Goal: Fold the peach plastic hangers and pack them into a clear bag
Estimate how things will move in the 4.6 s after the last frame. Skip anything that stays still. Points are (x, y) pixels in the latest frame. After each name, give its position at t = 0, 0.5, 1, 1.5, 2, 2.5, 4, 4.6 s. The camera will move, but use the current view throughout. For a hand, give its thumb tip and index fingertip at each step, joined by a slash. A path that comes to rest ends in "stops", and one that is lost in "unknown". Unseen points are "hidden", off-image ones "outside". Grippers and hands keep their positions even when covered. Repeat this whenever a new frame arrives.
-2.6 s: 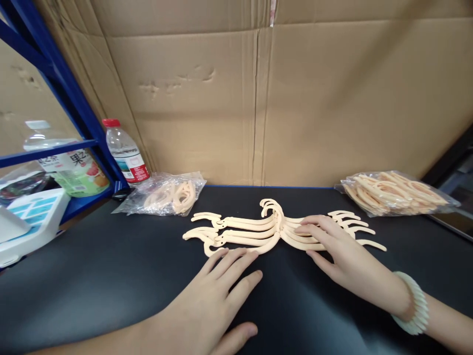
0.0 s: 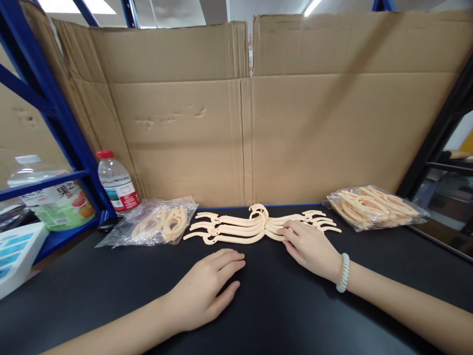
left hand: (235, 283)/(251, 267) (237, 290)/(253, 273) (239, 300)/(261, 289) (238, 331)/(268, 324) (239, 327)/(269, 325) (240, 326)/(264, 321) (242, 325)/(263, 330) (237, 297)/(253, 309)
right hand: (287, 239)/(282, 238) (285, 244)/(285, 248) (278, 271)/(282, 280) (278, 271)/(283, 280) (278, 270)/(283, 280) (278, 271)/(283, 280) (283, 270)/(288, 279) (308, 262)/(313, 267)

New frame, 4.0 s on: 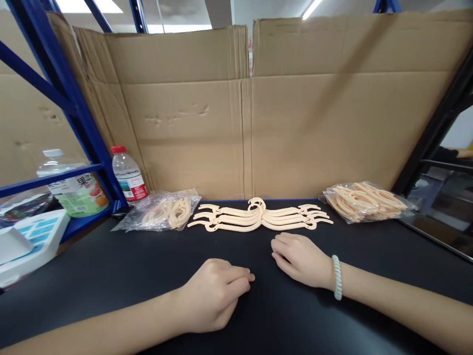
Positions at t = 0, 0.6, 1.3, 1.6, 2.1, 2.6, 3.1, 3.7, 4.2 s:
left hand: (236, 291)/(253, 296) (232, 271)/(246, 280) (236, 266)/(243, 275) (235, 267)/(243, 275) (229, 255)/(236, 241) (221, 230)/(216, 216) (234, 240)/(233, 229) (233, 238)/(231, 229) (231, 234)/(229, 227)
right hand: (275, 252)/(279, 261) (297, 247)/(301, 251) (298, 235)/(291, 228) (296, 230)/(294, 234) (296, 225)/(296, 228) (302, 230)/(295, 223) (302, 237)/(287, 233) (311, 225)/(305, 223) (300, 230)/(295, 217)

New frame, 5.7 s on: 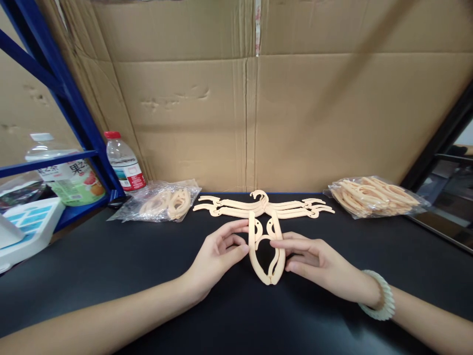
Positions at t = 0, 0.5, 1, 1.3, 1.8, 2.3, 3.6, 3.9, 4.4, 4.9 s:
peach folding plastic hanger: (267, 251) (271, 244) (272, 242) (270, 241) (272, 251) (269, 254) (265, 249) stops
left hand: (253, 244)/(253, 224) (257, 265)/(264, 225) (256, 263)/(265, 232) (253, 257)/(261, 229) (256, 266)/(269, 237) (249, 271)/(271, 257) (248, 275)/(265, 262) stops
right hand: (286, 265)/(268, 245) (286, 265)/(268, 239) (291, 272)/(273, 233) (291, 277)/(273, 233) (291, 285)/(271, 241) (292, 260)/(274, 232) (295, 265)/(272, 251) (295, 266)/(272, 251) stops

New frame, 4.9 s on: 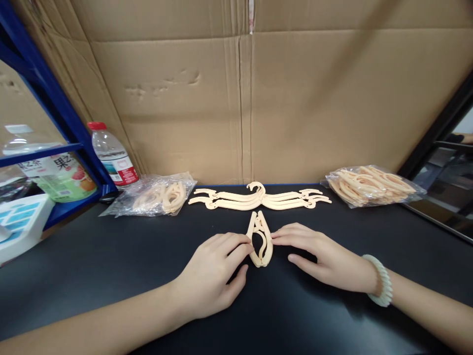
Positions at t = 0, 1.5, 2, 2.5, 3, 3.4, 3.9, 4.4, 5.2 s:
peach folding plastic hanger: (262, 202) (262, 202) (259, 201) (258, 204) (265, 189) (262, 194) (255, 199) (259, 196) (261, 201)
left hand: (242, 266)/(257, 255) (233, 243)/(243, 228) (232, 247)/(246, 231) (234, 251)/(250, 238) (226, 234)/(233, 225) (220, 216)/(219, 205) (229, 224)/(234, 210) (230, 220)/(234, 213) (229, 216)/(231, 211)
right hand: (291, 257)/(268, 246) (306, 211)/(293, 196) (301, 213)/(293, 208) (298, 211)/(297, 215) (306, 202)/(306, 201) (307, 206)/(299, 203) (301, 214)/(294, 210) (310, 206)/(305, 202) (305, 208)/(299, 199)

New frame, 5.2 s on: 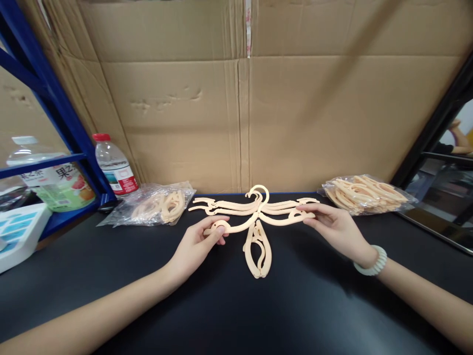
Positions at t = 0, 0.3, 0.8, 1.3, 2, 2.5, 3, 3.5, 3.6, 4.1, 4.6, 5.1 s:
peach folding plastic hanger: (258, 250) (258, 250) (258, 250) (258, 250) (258, 250) (258, 250) (258, 250) (254, 243) (253, 243) stops
peach folding plastic hanger: (259, 212) (258, 214) (258, 227) (261, 249) (256, 246) (257, 250) (260, 256) (288, 243) (286, 242) (277, 244) stops
left hand: (229, 226)/(230, 221) (231, 228)/(226, 230) (229, 228)/(223, 222) (241, 236)/(237, 235) (245, 241)/(240, 237) (249, 246)/(245, 241) (251, 250)/(252, 246) (257, 289)/(271, 272) (255, 282)/(267, 270) (250, 281)/(265, 271) (247, 277)/(262, 268) (246, 279)/(261, 269)
right hand: (302, 218)/(296, 209) (306, 221)/(298, 210) (305, 221)/(299, 211) (291, 229)/(292, 215) (283, 263)/(262, 243) (285, 278)/(262, 247) (288, 279)/(264, 253) (293, 231)/(287, 236) (291, 234)/(283, 236) (290, 273)/(268, 245) (289, 269)/(264, 255) (289, 269)/(265, 255)

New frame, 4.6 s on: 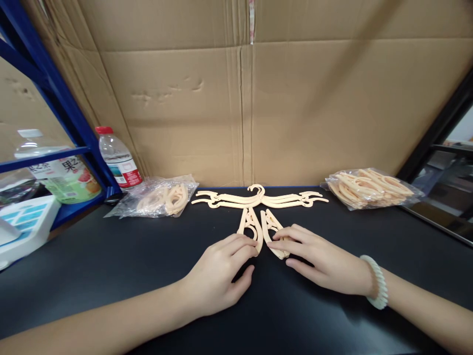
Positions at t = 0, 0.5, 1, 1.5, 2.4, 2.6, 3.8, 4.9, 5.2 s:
left hand: (250, 266)/(264, 258) (248, 267)/(263, 258) (229, 232)/(235, 228) (233, 240)/(242, 230) (232, 239)/(245, 222) (233, 239)/(244, 223) (232, 241)/(243, 225) (230, 228)/(233, 206) (230, 220)/(234, 216)
right hand: (290, 259)/(266, 245) (291, 259)/(267, 246) (300, 226)/(289, 223) (300, 229)/(289, 229) (299, 230)/(287, 227) (301, 220)/(292, 218) (301, 212)/(300, 216) (303, 215)/(294, 214) (305, 213)/(300, 212)

